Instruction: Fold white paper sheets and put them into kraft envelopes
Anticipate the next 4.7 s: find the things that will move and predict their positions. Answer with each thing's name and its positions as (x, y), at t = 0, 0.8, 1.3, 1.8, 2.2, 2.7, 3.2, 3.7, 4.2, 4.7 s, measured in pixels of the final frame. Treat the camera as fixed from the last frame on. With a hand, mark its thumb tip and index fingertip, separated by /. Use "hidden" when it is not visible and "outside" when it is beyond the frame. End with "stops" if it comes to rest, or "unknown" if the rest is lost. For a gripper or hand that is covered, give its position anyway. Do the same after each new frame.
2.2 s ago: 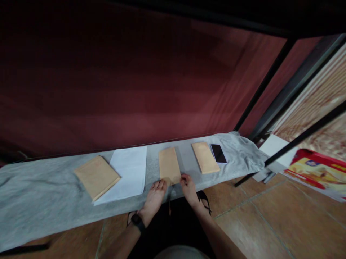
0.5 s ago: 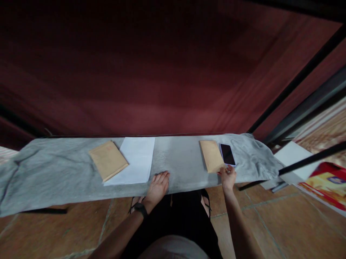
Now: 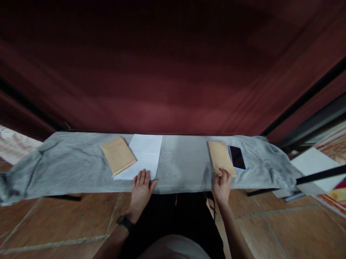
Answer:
white paper sheet: (143, 157) (143, 157) (173, 168) (183, 162) (184, 159) stops
left hand: (155, 181)/(150, 172) (150, 174)/(151, 176) (192, 190)/(194, 189) (177, 185)/(182, 176) (178, 181)/(180, 172) (179, 182)/(182, 174) (179, 172)/(180, 161) (176, 168)/(171, 158) (183, 154)/(182, 146) (180, 146)/(178, 140)
right hand: (218, 176)/(218, 170) (203, 177)/(201, 172) (191, 176)/(190, 172) (200, 173)/(199, 168) (200, 171)/(201, 162) (182, 170)/(181, 164) (181, 167)/(181, 160) (193, 166)/(197, 158) (187, 153)/(186, 147) (185, 144)/(186, 139)

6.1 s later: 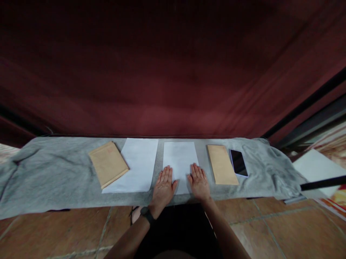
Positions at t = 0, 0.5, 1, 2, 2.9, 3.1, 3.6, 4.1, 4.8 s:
left hand: (176, 181)/(172, 169) (173, 188)/(173, 176) (184, 204)/(186, 190) (177, 193)/(174, 179) (176, 183)/(170, 170) (176, 183)/(170, 170) (176, 183)/(170, 170) (187, 178)/(183, 165) (177, 163)/(170, 155)
right hand: (189, 176)/(192, 166) (195, 183)/(198, 172) (186, 190)/(186, 178) (195, 193)/(197, 179) (195, 189)/(197, 177) (184, 181)/(185, 169) (188, 181)/(191, 170) (191, 182)/(194, 171) (191, 181)/(194, 170)

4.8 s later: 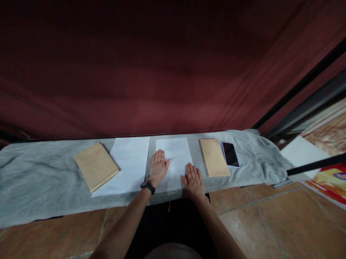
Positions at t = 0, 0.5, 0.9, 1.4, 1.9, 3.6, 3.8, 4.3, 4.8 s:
white paper sheet: (174, 163) (174, 163) (174, 163) (174, 163) (174, 163) (173, 168) (173, 173) (172, 165) (172, 165)
left hand: (169, 160)/(162, 152) (167, 160)/(161, 152) (167, 160)/(162, 152) (164, 161)/(162, 153) (159, 176)/(157, 166) (158, 197)/(163, 196) (155, 199)/(159, 199) (154, 173)/(150, 163) (156, 177)/(150, 163)
right hand: (184, 177)/(187, 166) (179, 166)/(181, 157) (177, 160)/(179, 152) (185, 165)/(190, 156) (191, 177)/(195, 166) (199, 191)/(195, 180) (199, 189)/(195, 179) (191, 171)/(190, 171) (192, 171)/(190, 170)

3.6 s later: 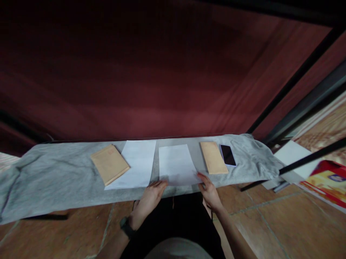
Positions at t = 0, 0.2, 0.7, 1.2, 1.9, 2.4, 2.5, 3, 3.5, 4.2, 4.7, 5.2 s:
white paper sheet: (177, 165) (177, 168) (176, 162) (175, 163) (179, 162) (178, 173) (176, 175) (178, 168) (178, 163) stops
left hand: (164, 188)/(169, 188) (163, 187)/(166, 189) (161, 168)/(157, 160) (162, 172)/(156, 161) (161, 153)/(158, 149) (164, 172)/(162, 162) (163, 172)/(162, 164) (160, 171)/(162, 168) (162, 171)/(160, 164) (175, 170)/(177, 161) (174, 166)/(172, 158) (169, 167)/(164, 159)
right hand: (200, 185)/(196, 176) (200, 183)/(196, 175) (193, 168)/(191, 169) (193, 168)/(191, 168) (200, 151)/(197, 151) (195, 166)/(191, 160) (196, 170)/(190, 168) (196, 175)/(194, 174) (194, 170)/(195, 164) (181, 164)/(180, 159) (179, 164)/(180, 157) (188, 166)/(191, 158)

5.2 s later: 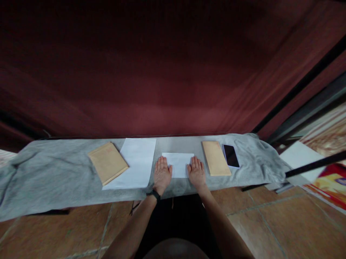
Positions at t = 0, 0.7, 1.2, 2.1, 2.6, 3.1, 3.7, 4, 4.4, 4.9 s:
left hand: (170, 167)/(165, 158) (176, 184)/(177, 171) (178, 186)/(173, 171) (182, 180)/(178, 167) (182, 167)/(178, 157) (178, 165)/(174, 155) (175, 166)/(173, 157) (177, 166)/(173, 157) (175, 167)/(171, 158) (174, 170)/(170, 161)
right hand: (190, 166)/(193, 158) (178, 180)/(179, 170) (185, 182)/(189, 170) (185, 183)/(190, 170) (186, 182)/(190, 170) (187, 181)/(190, 170) (178, 165)/(177, 158) (181, 163)/(183, 156) (186, 162)/(189, 155) (191, 166)/(194, 158)

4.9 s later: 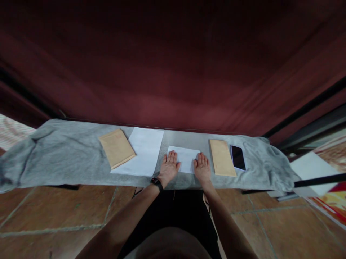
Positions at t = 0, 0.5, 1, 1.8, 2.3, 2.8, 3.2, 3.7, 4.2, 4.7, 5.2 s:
white paper sheet: (184, 160) (184, 160) (184, 160) (184, 160) (184, 160) (187, 160) (190, 154) (184, 164) stops
left hand: (179, 163)/(176, 154) (178, 165)/(179, 157) (176, 167)/(173, 157) (170, 167)/(168, 158) (170, 164)/(170, 163) (180, 164)/(179, 164) (178, 167)/(174, 157) (167, 169)/(168, 156) (186, 183)/(187, 170) (186, 185)/(188, 172) (186, 186)/(187, 172)
right hand: (196, 162)/(199, 154) (182, 170)/(182, 161) (187, 172)/(189, 163) (192, 176)/(198, 166) (192, 176)/(198, 166) (183, 176)/(186, 161) (200, 160)/(196, 154) (194, 177)/(188, 182) (186, 170)/(185, 162) (186, 166)/(186, 158) (187, 163)/(186, 155)

